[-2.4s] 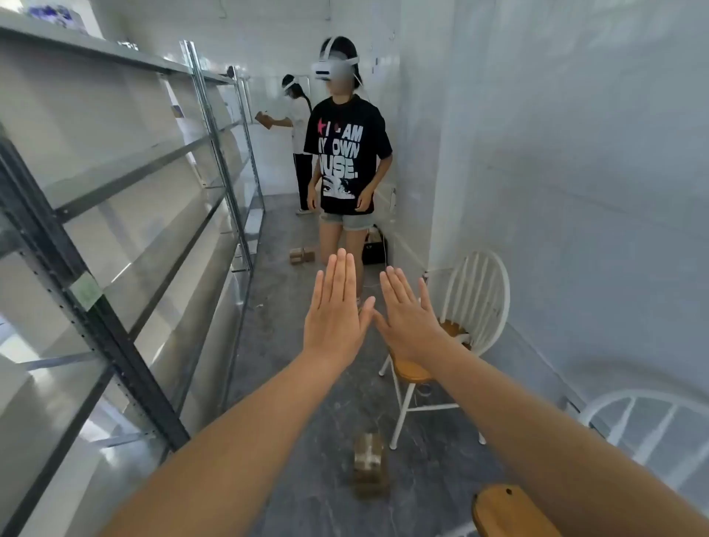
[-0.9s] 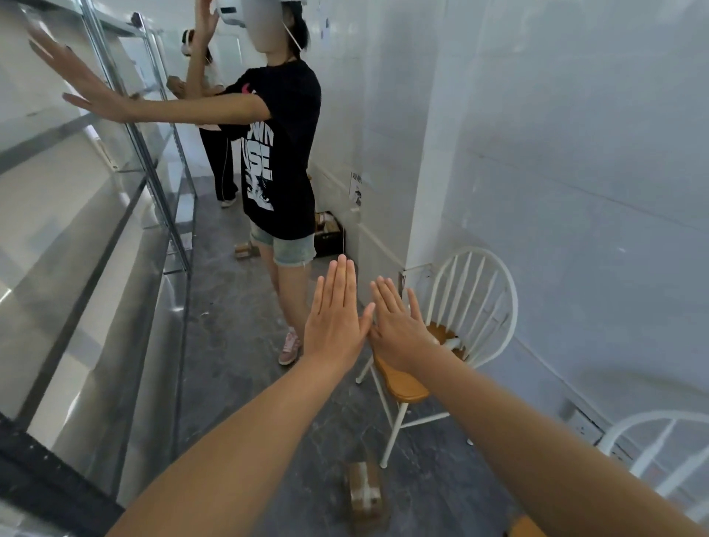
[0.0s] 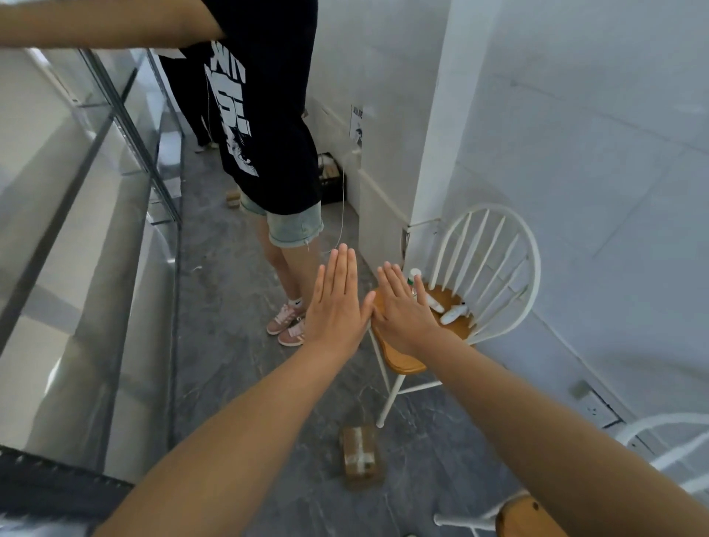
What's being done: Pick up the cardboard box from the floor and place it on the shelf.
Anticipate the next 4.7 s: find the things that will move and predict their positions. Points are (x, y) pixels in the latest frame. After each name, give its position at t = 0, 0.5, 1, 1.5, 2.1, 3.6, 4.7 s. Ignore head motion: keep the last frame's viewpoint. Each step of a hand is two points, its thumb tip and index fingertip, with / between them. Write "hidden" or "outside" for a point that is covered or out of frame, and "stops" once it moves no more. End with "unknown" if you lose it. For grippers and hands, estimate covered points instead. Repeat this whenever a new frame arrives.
small taped cardboard box with green note: (358, 452) (358, 452) (358, 452) (358, 452) (360, 448) (336, 351) outside
left hand: (369, 290)/(346, 250) (374, 295)/(349, 270) (354, 344)/(332, 330) (340, 427)/(331, 418) (340, 442)/(345, 453) (308, 357)/(308, 357) unknown
right hand: (372, 299)/(381, 267) (376, 303)/(380, 280) (359, 361)/(364, 344) (378, 431)/(383, 422) (372, 433)/(372, 445) (350, 310)/(345, 331) outside

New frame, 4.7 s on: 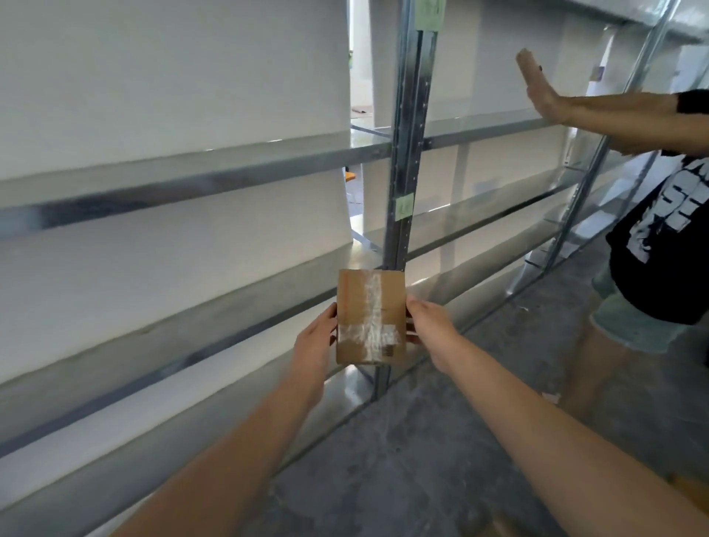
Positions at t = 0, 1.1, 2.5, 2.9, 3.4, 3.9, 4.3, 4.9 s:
small taped cardboard box with green note: (371, 317) (123, 322) (111, 333) (104, 316) (109, 324) (106, 309) (97, 300) (96, 297)
left hand: (343, 312)/(353, 308) (74, 343)/(53, 321) (26, 342)/(69, 321) (38, 357)/(57, 318) (47, 362)/(65, 358) (45, 342)/(58, 339) (15, 313)/(43, 310) (39, 332)/(38, 305)
right hand: (409, 297)/(392, 309) (159, 272)/(166, 269) (152, 283)/(152, 303) (144, 270)/(139, 298) (158, 282)/(153, 306) (150, 285)/(147, 299) (145, 288)/(133, 274) (138, 265)/(126, 267)

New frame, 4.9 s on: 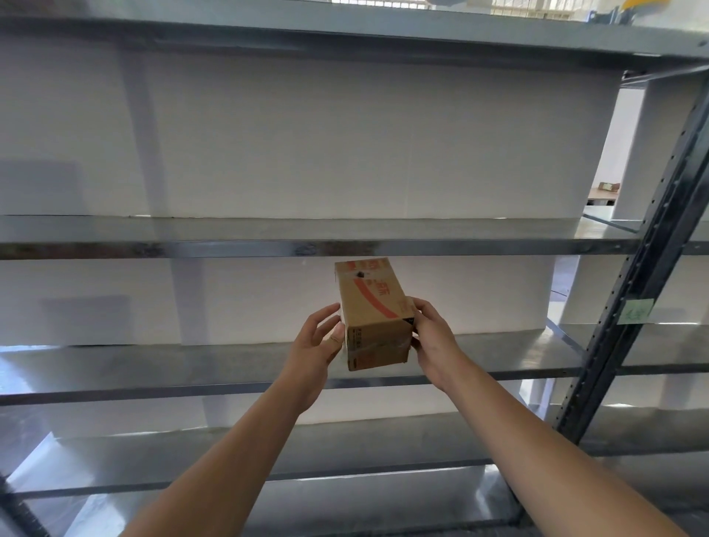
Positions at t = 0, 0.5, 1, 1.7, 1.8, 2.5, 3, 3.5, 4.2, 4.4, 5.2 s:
small taped cardboard box with green note: (374, 313) (373, 317) (369, 314) (367, 343) (367, 336) (350, 313) (358, 307) (337, 332) (131, 380) (25, 393) outside
left hand: (345, 325)/(343, 307) (356, 335)/(341, 324) (361, 334)/(342, 306) (355, 388)/(353, 319) (347, 377)/(348, 314) (298, 315)/(297, 313) (307, 309)/(306, 292) (284, 345)/(292, 330) (35, 421)/(48, 403) outside outside
right hand: (405, 300)/(395, 298) (400, 302)/(393, 304) (405, 313)/(397, 309) (404, 355)/(406, 301) (403, 352)/(406, 302) (412, 298)/(401, 311) (401, 301)/(388, 293) (382, 318)/(362, 306) (201, 347)/(174, 338) (113, 358)/(83, 347) outside

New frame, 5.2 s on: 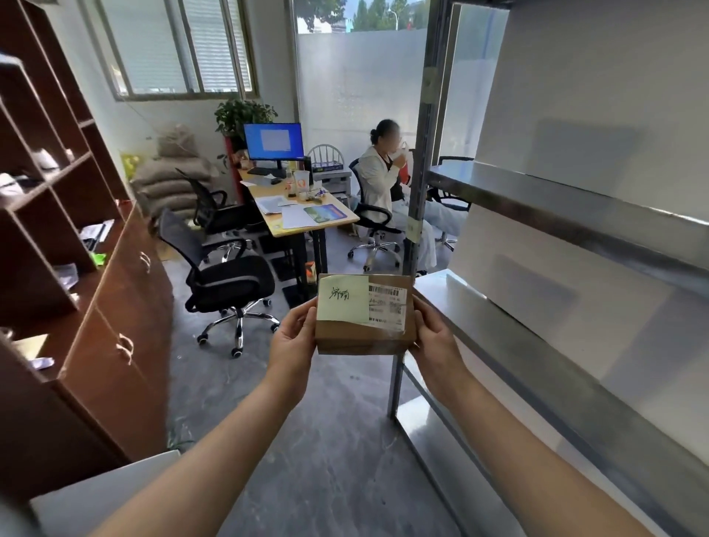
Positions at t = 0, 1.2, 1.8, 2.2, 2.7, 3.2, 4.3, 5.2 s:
small taped cardboard box with green note: (364, 314) (358, 252) (324, 236) (297, 224) (307, 223) (330, 209) (365, 227) (389, 247)
left hand: (314, 310)/(322, 302) (324, 254)/(327, 246) (295, 237)/(298, 232) (270, 224)/(273, 219) (284, 222)/(288, 218) (305, 202)/(314, 203) (358, 218)/(361, 221) (384, 237)/(387, 242)
right hand: (416, 315)/(402, 298) (389, 243)/(380, 239) (354, 230)/(347, 228) (325, 219)/(320, 217) (332, 221)/(328, 218) (351, 209)/(349, 207) (384, 230)/(383, 233) (391, 246)/(410, 255)

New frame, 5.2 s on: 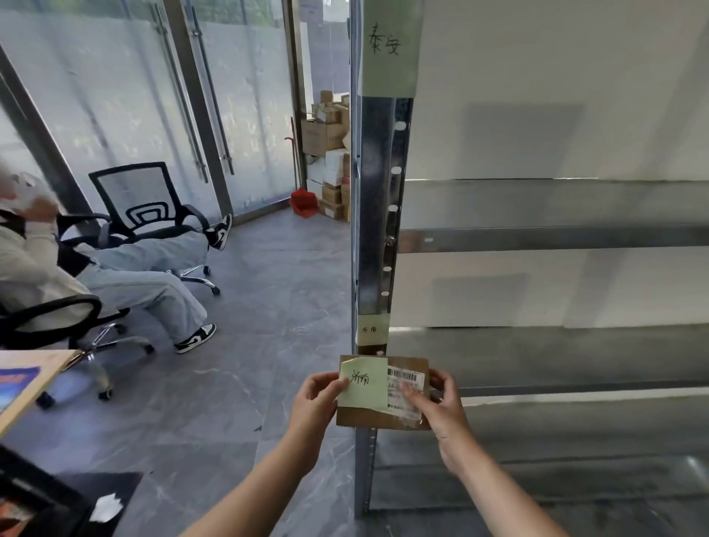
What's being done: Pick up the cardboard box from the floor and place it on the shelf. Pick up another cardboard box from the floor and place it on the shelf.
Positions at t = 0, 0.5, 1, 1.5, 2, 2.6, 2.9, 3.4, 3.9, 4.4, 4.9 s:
small taped cardboard box with green note: (383, 392) (407, 397) (454, 374) (443, 359) (433, 358) (429, 363) (428, 362) (431, 355) stops
left hand: (347, 382)/(343, 380) (374, 388)/(369, 387) (415, 372)/(420, 363) (419, 355)/(415, 347) (413, 352)/(412, 340) (407, 361)/(407, 347) (404, 363)/(405, 352) (433, 326)/(426, 310) (604, 366)/(599, 322) outside outside
right hand: (400, 389)/(419, 371) (447, 372)/(444, 373) (513, 352)/(493, 352) (484, 332)/(473, 334) (475, 333)/(463, 335) (471, 344)/(457, 340) (469, 345)/(461, 337) (490, 337)/(490, 317) (670, 380)/(689, 353) outside unknown

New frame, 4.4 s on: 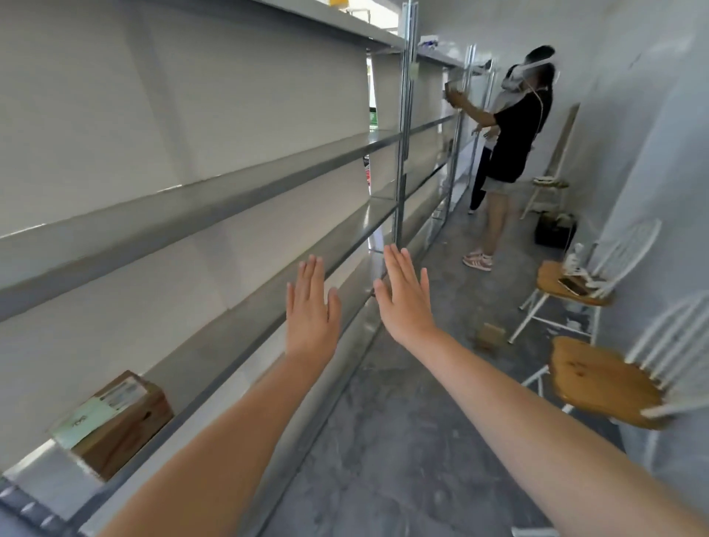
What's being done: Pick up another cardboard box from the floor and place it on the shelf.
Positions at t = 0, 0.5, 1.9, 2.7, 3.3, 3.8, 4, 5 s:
left hand: (327, 289)/(316, 260) (453, 253)/(441, 227) (532, 205)/(528, 188) (531, 201)/(526, 190) (542, 200)/(536, 192) (532, 200)/(527, 193) (527, 198)/(523, 192) (532, 215)/(530, 211)
right hand: (382, 278)/(389, 245) (491, 255)/(501, 229) (554, 211)/(571, 195) (546, 205)/(560, 194) (554, 207)/(564, 200) (541, 206)/(550, 199) (535, 203)/(545, 197) (536, 220)/(543, 217)

